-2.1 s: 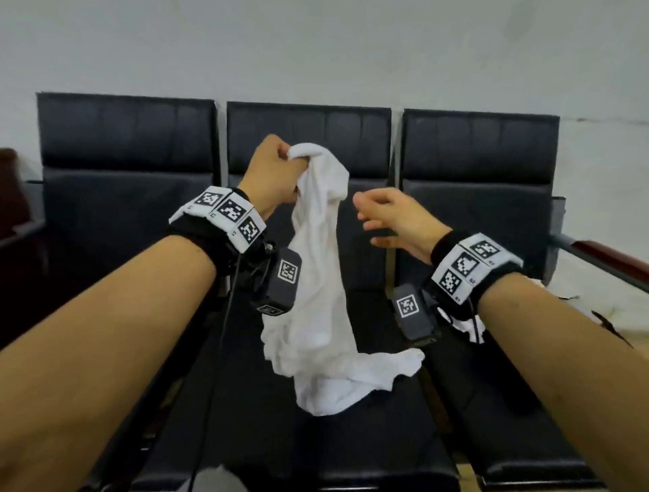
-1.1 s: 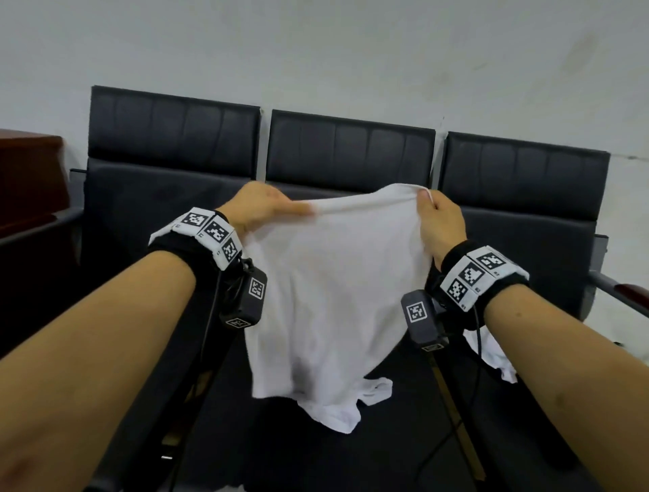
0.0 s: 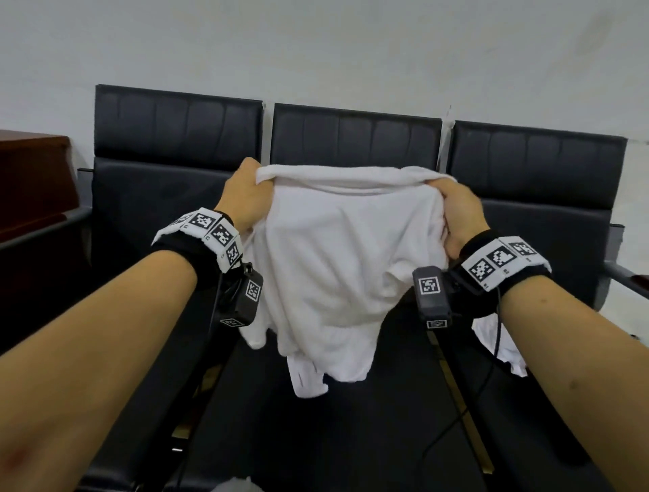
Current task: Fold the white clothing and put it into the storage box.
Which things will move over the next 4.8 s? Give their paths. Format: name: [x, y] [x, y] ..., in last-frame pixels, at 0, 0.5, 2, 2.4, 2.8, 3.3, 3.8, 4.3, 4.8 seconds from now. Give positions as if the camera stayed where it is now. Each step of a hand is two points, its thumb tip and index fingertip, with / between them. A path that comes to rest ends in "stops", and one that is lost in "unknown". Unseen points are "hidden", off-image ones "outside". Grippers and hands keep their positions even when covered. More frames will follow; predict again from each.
white tank top: [340, 259] [352, 284] [335, 335] [364, 343] [379, 334] [352, 341] [351, 303] [380, 300] [373, 306]
left hand: [265, 173]/[266, 183] [277, 163]/[289, 148] [260, 268]/[255, 272] [270, 203]/[276, 200] [272, 208]/[276, 205] [233, 250]/[233, 244] [194, 168]/[188, 183] [214, 138]/[223, 129] [185, 127]/[207, 111]
right hand: [420, 183]/[411, 185] [434, 161]/[430, 175] [429, 253]/[428, 258] unknown

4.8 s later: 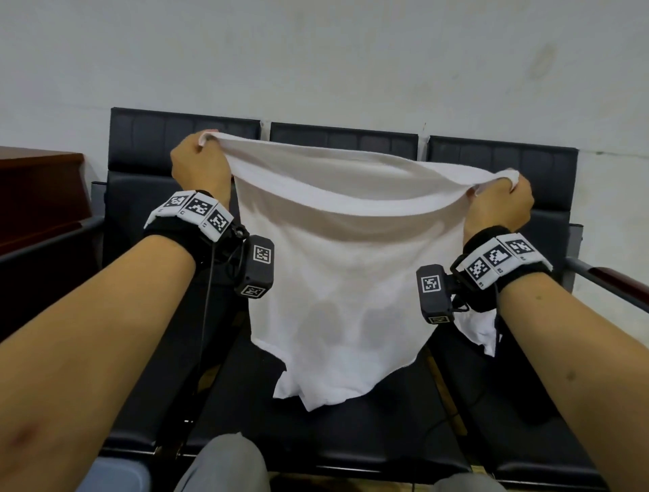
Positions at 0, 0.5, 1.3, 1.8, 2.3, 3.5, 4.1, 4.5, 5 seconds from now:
white tank top: [345, 259] [346, 259] [348, 241] [326, 332] [325, 340] [327, 356] [327, 386] stops
left hand: [207, 142]/[223, 131] [171, 104]/[179, 88] [205, 63]/[180, 35] [257, 265]/[255, 275] [252, 269]/[257, 286] [283, 287]/[275, 281] [255, 356]/[242, 363] [261, 382]/[245, 380] [222, 382]/[218, 390]
right hand: [506, 182]/[501, 166] [533, 159]/[539, 133] [518, 115]/[563, 86] [404, 283]/[404, 289] [392, 283]/[393, 302] [368, 300]/[381, 292] [402, 364]/[406, 369] [385, 389]/[397, 400] [406, 387]/[420, 397]

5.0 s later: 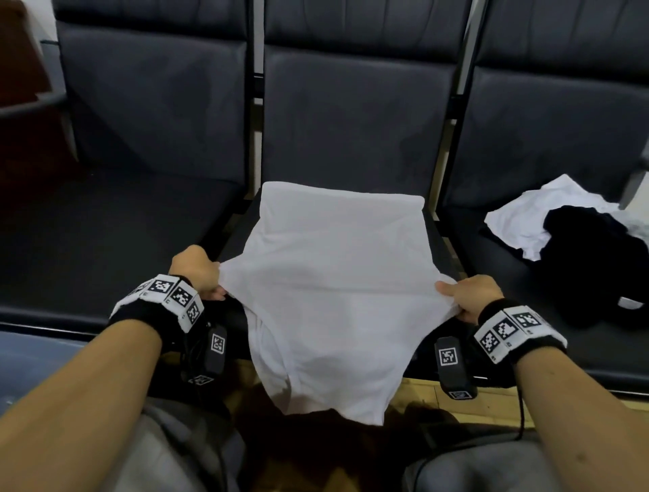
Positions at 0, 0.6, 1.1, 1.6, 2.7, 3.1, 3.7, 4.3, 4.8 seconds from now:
white tank top: [338, 289] [338, 294] [337, 296] [335, 300] [335, 311] [338, 301] [349, 253] [352, 199] [366, 171]
left hand: [217, 274]/[213, 282] [244, 253]/[219, 279] [236, 256]/[221, 265] [309, 358]/[293, 384] [286, 491]/[262, 478] [299, 378]/[289, 385] [269, 217]/[290, 176] [284, 83]/[292, 76] [279, 29]/[276, 22]
right hand: [431, 287]/[446, 298] [445, 281]/[445, 293] [441, 291]/[454, 300] [355, 370]/[358, 398] [361, 483]/[360, 450] [360, 396]/[354, 392] [457, 185]/[435, 172] [466, 106]/[451, 124] [484, 71]/[458, 90]

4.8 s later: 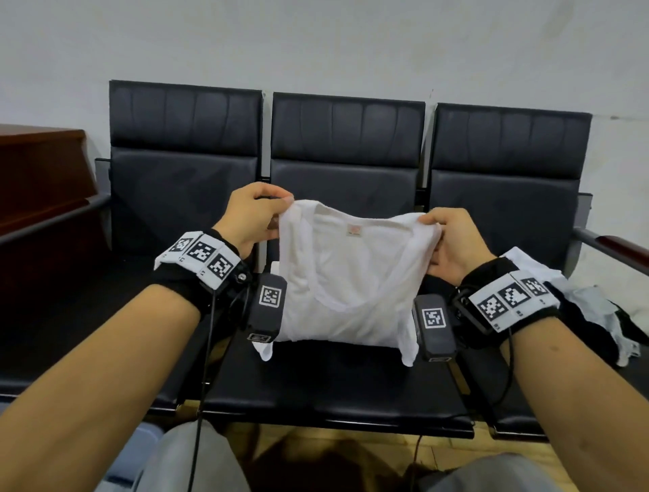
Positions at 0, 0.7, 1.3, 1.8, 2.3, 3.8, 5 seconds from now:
white tank top: [350, 279] [348, 272] [338, 308] [334, 323] [336, 314] stops
left hand: [293, 201]/[292, 198] [297, 203]/[293, 184] [311, 237]/[310, 230] [308, 266]/[302, 264] [301, 263]/[297, 265] [259, 316]/[261, 320] [271, 335]/[249, 342]
right hand: [415, 222]/[404, 226] [429, 205]/[418, 206] [373, 249]/[371, 248] [362, 271]/[363, 272] [373, 281]/[373, 282] [417, 341]/[412, 347] [411, 351]/[416, 356]

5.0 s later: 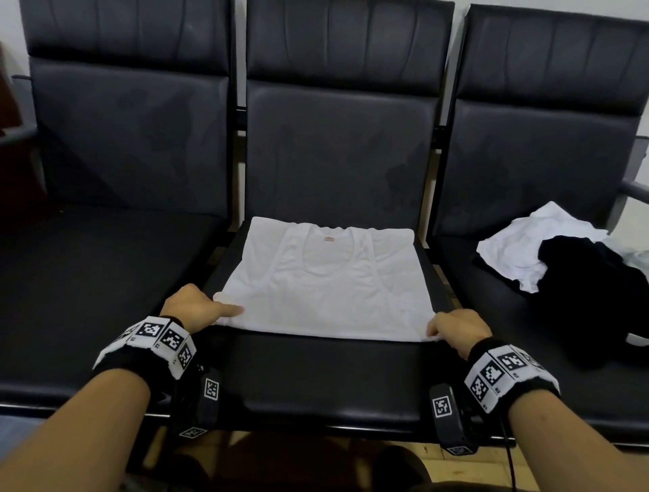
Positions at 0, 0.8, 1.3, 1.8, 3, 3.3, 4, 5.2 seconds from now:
white tank top: [330, 284] [330, 282] [328, 285] [328, 287] [330, 285] [328, 276] [331, 285] [328, 327]
left hand: [241, 307]/[211, 317] [233, 288]/[235, 288] [216, 302]/[207, 300] [237, 311]/[214, 321] [227, 313]/[241, 298] [230, 294]/[233, 297] [213, 264]/[210, 267] [239, 273]/[228, 274]
right hand: [427, 329]/[432, 335] [437, 303]/[432, 316] [445, 322]/[455, 332] [429, 332]/[449, 334] [425, 328]/[418, 313] [430, 303]/[428, 308] [464, 290]/[456, 292] [413, 287]/[414, 292]

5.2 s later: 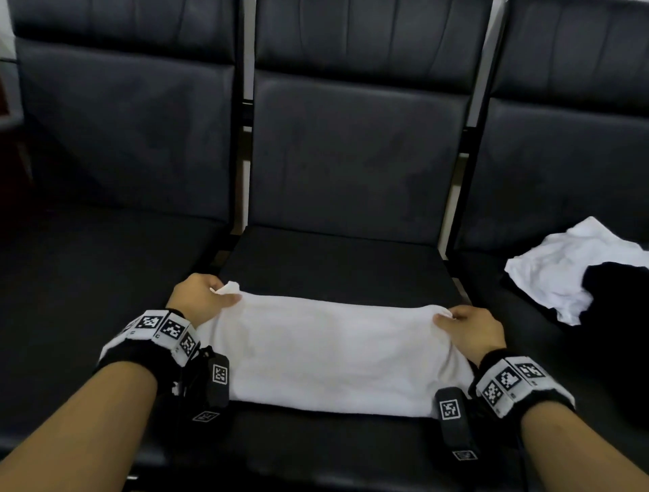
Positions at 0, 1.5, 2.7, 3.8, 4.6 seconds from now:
white tank top: [337, 355] [331, 354] [350, 347] [401, 353] [400, 355]
left hand: [239, 293]/[227, 293] [228, 308]/[210, 324] [302, 290]/[321, 295] [373, 339]/[365, 304] [367, 365]/[363, 315]
right hand: [436, 316]/[438, 321] [318, 335]/[317, 329] [327, 294]/[315, 296] [448, 310]/[439, 308] [457, 328]/[446, 301]

